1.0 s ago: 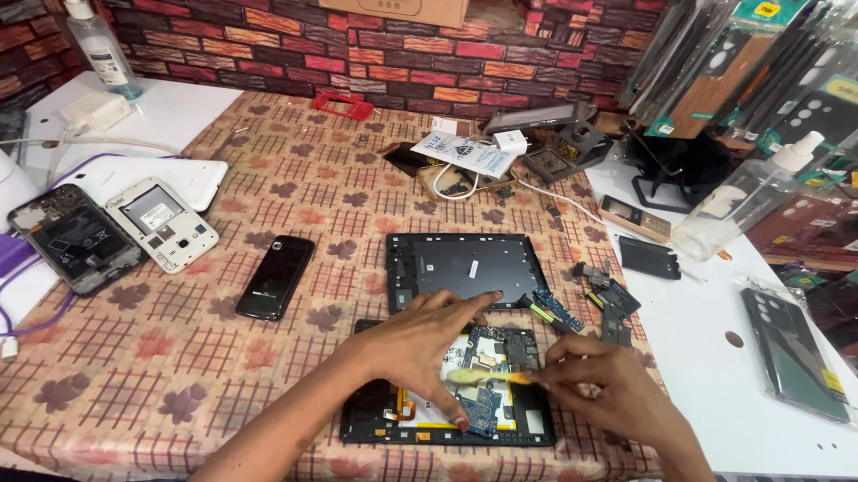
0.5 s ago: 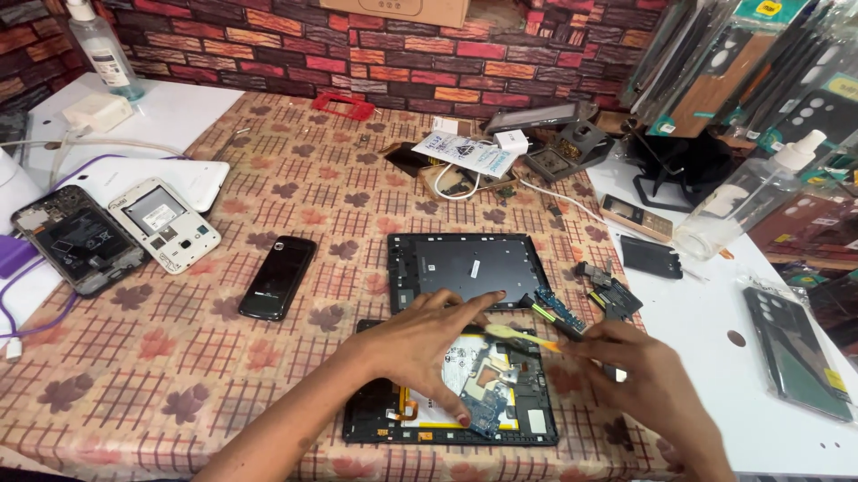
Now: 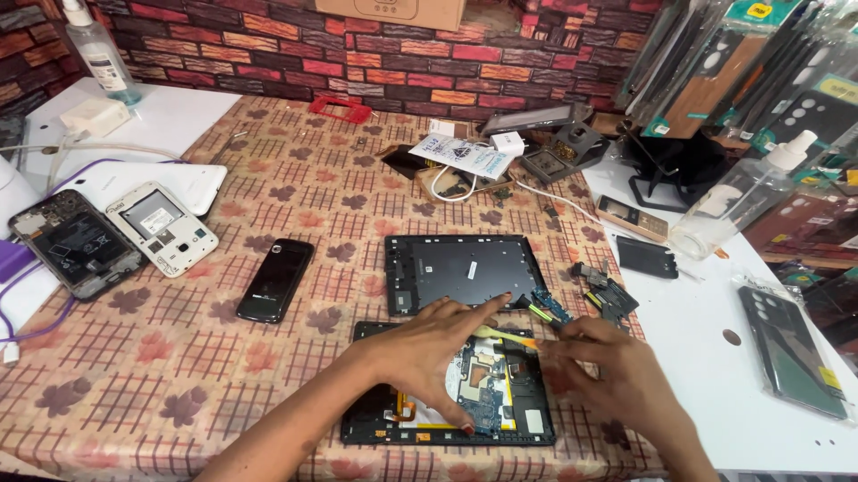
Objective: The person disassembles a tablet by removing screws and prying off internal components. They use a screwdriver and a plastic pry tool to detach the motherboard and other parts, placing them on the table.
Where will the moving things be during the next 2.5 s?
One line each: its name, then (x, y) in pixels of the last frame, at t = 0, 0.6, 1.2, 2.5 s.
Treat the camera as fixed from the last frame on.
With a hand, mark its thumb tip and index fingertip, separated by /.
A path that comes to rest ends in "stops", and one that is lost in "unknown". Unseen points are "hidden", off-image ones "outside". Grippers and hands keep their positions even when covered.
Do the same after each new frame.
yellow toothbrush: (530, 343) (556, 359) (549, 403) (585, 341)
blue tablet motherboard: (480, 383) (477, 381) (481, 379) (496, 360)
left hand: (464, 437)/(499, 295) (459, 434)/(493, 291) (459, 435)/(495, 301) (472, 400)/(484, 376)
right hand: (564, 365)/(544, 343) (597, 379)/(575, 353) (585, 411)/(563, 388) (609, 365)/(598, 339)

